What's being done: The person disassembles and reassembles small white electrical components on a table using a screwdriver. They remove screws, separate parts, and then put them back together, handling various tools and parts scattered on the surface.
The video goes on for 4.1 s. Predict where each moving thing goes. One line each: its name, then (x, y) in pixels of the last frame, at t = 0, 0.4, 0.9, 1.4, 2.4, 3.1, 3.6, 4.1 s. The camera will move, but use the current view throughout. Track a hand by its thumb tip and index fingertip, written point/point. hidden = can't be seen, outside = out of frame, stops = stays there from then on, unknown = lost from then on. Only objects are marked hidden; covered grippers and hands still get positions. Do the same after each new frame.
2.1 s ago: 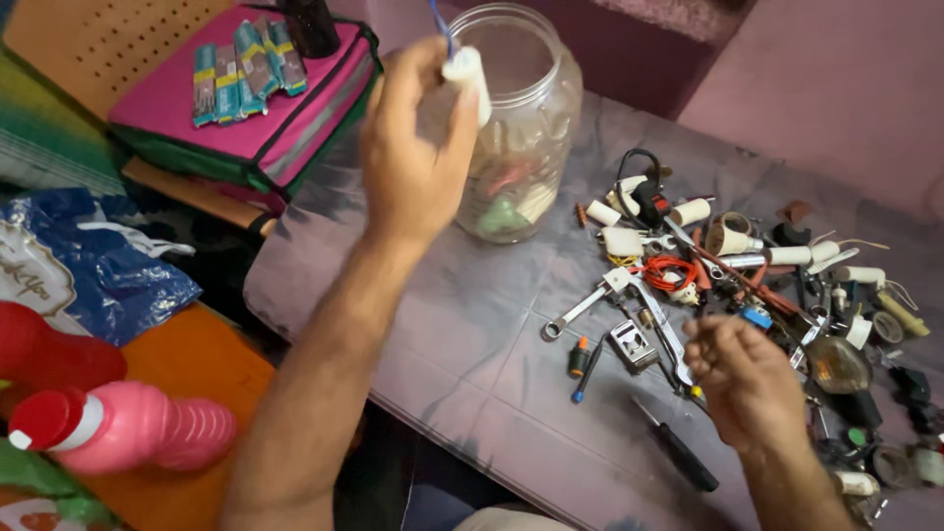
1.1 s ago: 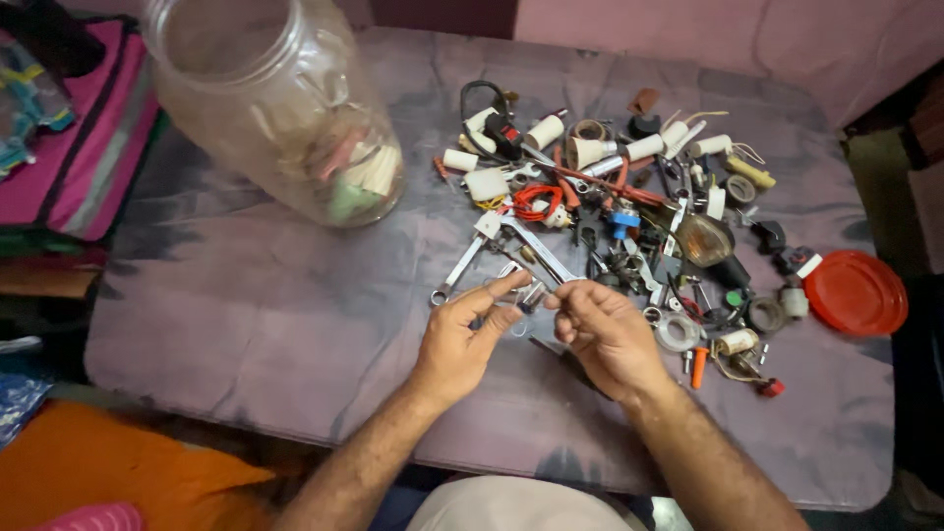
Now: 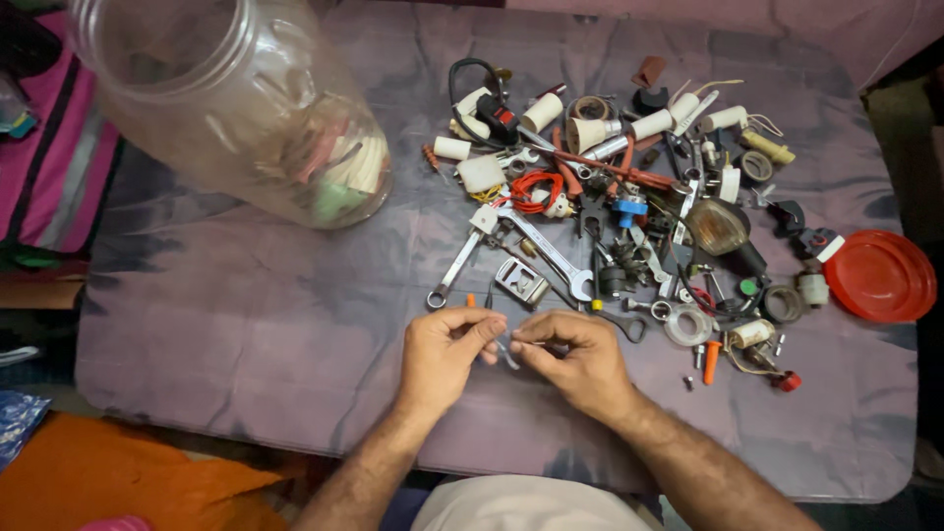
black switch with red button and looped cable: (494, 115) (494, 115) (494, 115) (494, 115) (494, 115) (497, 112) (506, 104) outside
left hand: (499, 322)/(503, 318) (487, 315)/(490, 311) (489, 340)/(491, 321) (471, 347)/(486, 332) (464, 196)/(451, 155) (497, 127)/(507, 110) (502, 130)/(511, 88) outside
right hand: (520, 349)/(523, 342) (516, 359)/(512, 317) (526, 331)/(519, 323) (528, 341)/(523, 333) (515, 358)/(511, 348) (506, 375)/(505, 364) (504, 377)/(503, 363) (494, 388)/(494, 375)

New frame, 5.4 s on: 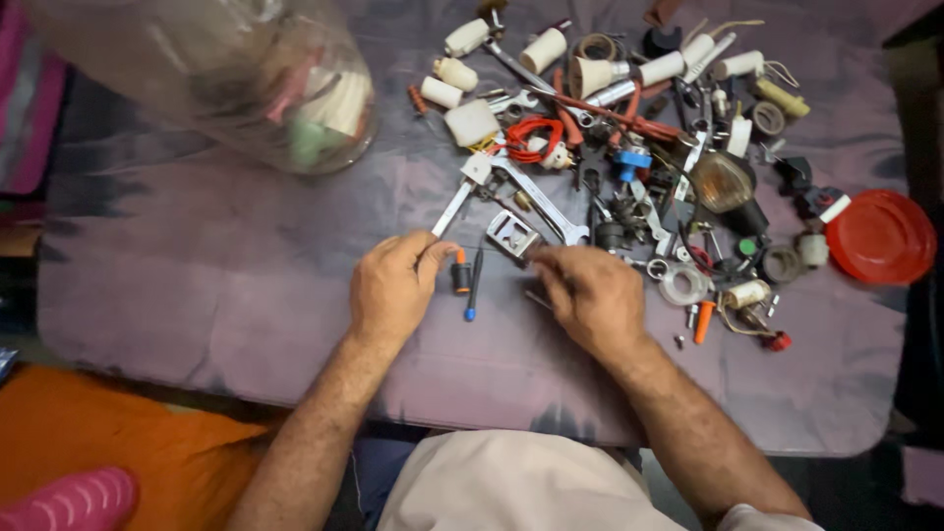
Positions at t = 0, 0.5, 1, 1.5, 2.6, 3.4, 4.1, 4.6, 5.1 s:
small hinged metal case: (513, 236) (512, 238) (522, 243) (549, 258) (514, 272) (500, 297) (505, 274) (515, 267) (497, 262)
left hand: (448, 246)/(434, 252) (490, 260)/(473, 263) (473, 265)/(488, 231) (553, 289)/(537, 224) (541, 290)/(532, 257) (510, 263)/(515, 259) (511, 278)/(507, 255) (495, 255)/(512, 234) (487, 257)/(496, 224)
right hand: (539, 267)/(538, 256) (519, 271)/(525, 246) (530, 261)/(547, 230) (590, 233)/(578, 208) (542, 263)/(541, 240) (547, 265)/(545, 251) (542, 267)/(538, 250) (547, 264)/(555, 233) (511, 307)/(521, 256)

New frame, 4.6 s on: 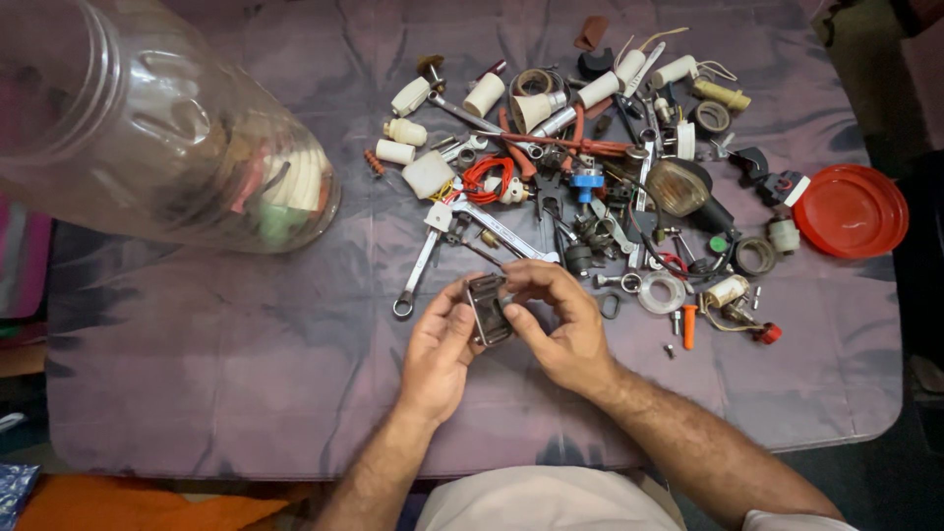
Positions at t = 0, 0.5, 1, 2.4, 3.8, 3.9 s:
left hand: (462, 307)/(477, 280) (452, 312)/(456, 276) (476, 315)/(466, 279) (479, 344)/(433, 286) (496, 329)/(500, 301) (500, 331)/(507, 305)
right hand: (510, 309)/(512, 277) (482, 359)/(481, 309) (492, 361)/(490, 316) (525, 320)/(530, 274) (508, 326)/(502, 305) (510, 321)/(504, 307)

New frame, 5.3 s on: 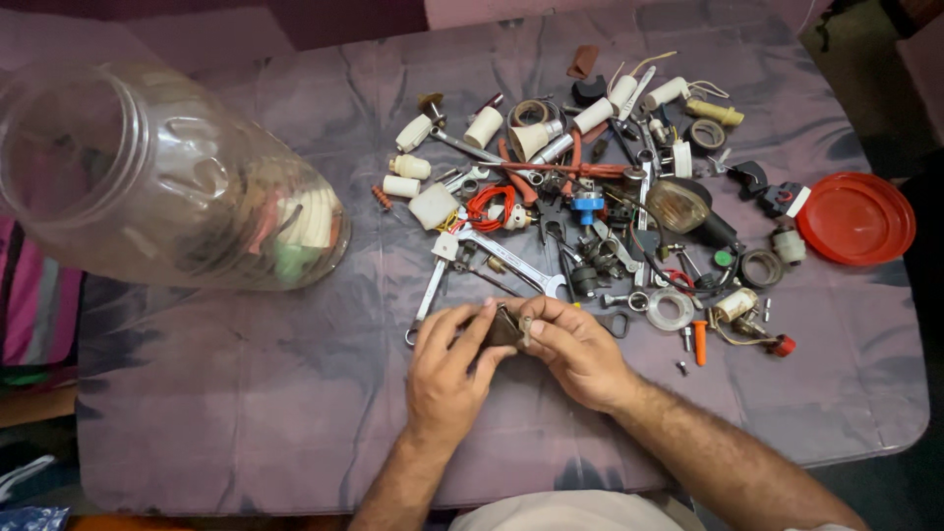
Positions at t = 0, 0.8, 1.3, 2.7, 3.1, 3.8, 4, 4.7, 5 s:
small hinged metal case: (506, 329) (351, 320) hidden hidden hidden hidden hidden hidden hidden
black-handled screwdriver: hidden hidden hidden (557, 370) (543, 367) (532, 368) (536, 363) stops
small metal screw terminal: hidden hidden hidden (451, 329) (458, 342) (467, 351) stops
left hand: (506, 349)/(491, 302) (342, 313)/(336, 296) (60, 149)/(18, 123) (450, 335)/(449, 322) (447, 340)/(459, 334) (464, 349)/(461, 341) stops
right hand: (533, 322)/(522, 325) (524, 322)/(515, 324) (523, 351)/(517, 347) (550, 396)/(547, 354) (543, 368)/(526, 347) (528, 377)/(518, 355) (528, 380)/(528, 345) (519, 379)/(524, 340) (519, 374)/(528, 342)

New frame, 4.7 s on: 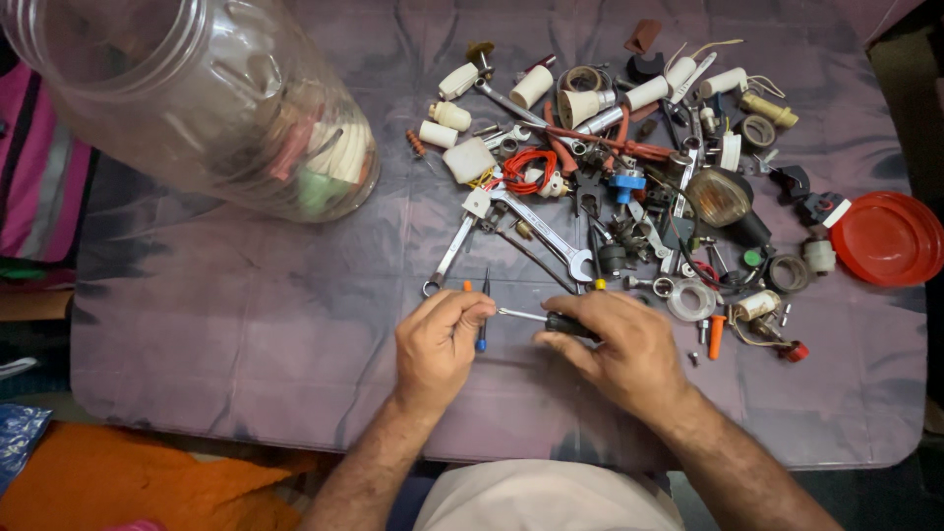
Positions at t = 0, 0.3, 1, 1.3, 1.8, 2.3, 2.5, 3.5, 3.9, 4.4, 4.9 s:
black-handled screwdriver: (562, 323) (562, 322) (562, 312) (565, 313) (564, 317) (563, 326) (562, 324) (558, 317) (548, 302) stops
left hand: (489, 303)/(484, 300) (489, 302)/(482, 298) (485, 300)/(479, 293) (487, 308)/(484, 295) (492, 310)/(487, 301) (492, 312)/(489, 303) (493, 314)/(490, 306) (286, 171)/(268, 149) (460, 258)/(442, 229) (462, 197)/(438, 159) (460, 87)/(454, 79)
right hand: (542, 342)/(553, 304) (545, 337)/(557, 306) (547, 329)/(556, 299) (551, 329)/(560, 292) (547, 332)/(561, 304) (543, 336)/(555, 310) (543, 332)/(553, 311) (544, 323)/(548, 300) stops

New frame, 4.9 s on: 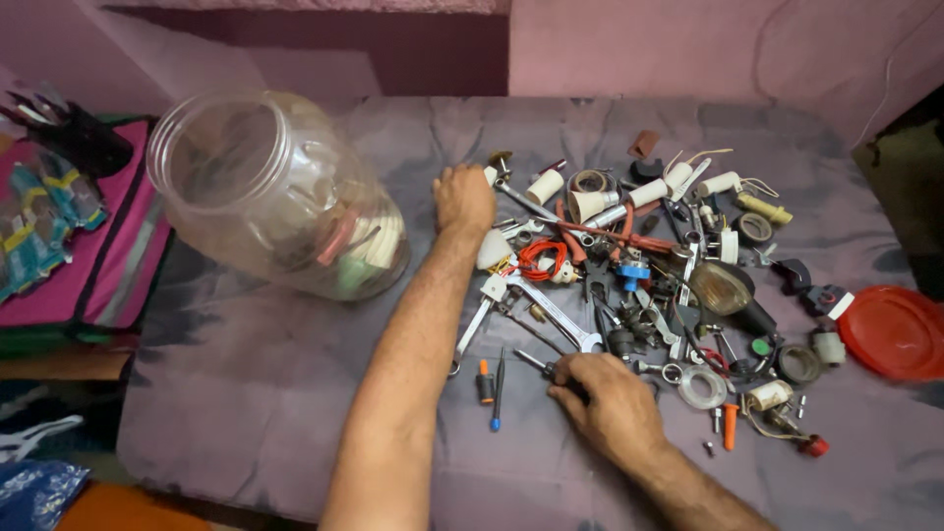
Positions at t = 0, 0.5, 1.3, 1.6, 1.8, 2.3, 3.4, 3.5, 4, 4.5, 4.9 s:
black-handled screwdriver: (563, 379) (559, 378) (530, 349) (530, 349) (530, 349) (530, 349) (530, 349) (530, 349) (530, 349) (530, 349) hidden
white oblong electrical component: (484, 177) (503, 277) (522, 386) (525, 384) (529, 381) (527, 379) (495, 397) (498, 397) (484, 429) (539, 336) (580, 319)
left hand: (484, 185)/(479, 178) (504, 286)/(502, 256) (520, 386)/(513, 357) (524, 387)/(518, 359) (529, 390)/(515, 351) (529, 384)/(518, 356) (510, 410)/(502, 383) (501, 415)/(491, 385) (474, 439)/(472, 418) (541, 355)/(534, 320) (568, 334)/(559, 299)
right hand: (552, 392)/(563, 380) (550, 396)/(562, 382) (548, 387)/(547, 361) (543, 388)/(543, 361) (543, 388)/(545, 360) (539, 392)/(545, 357) (547, 388)/(549, 368) (553, 389)/(554, 371) (547, 426)/(547, 399) (564, 351)/(568, 322) (588, 343)/(595, 306)

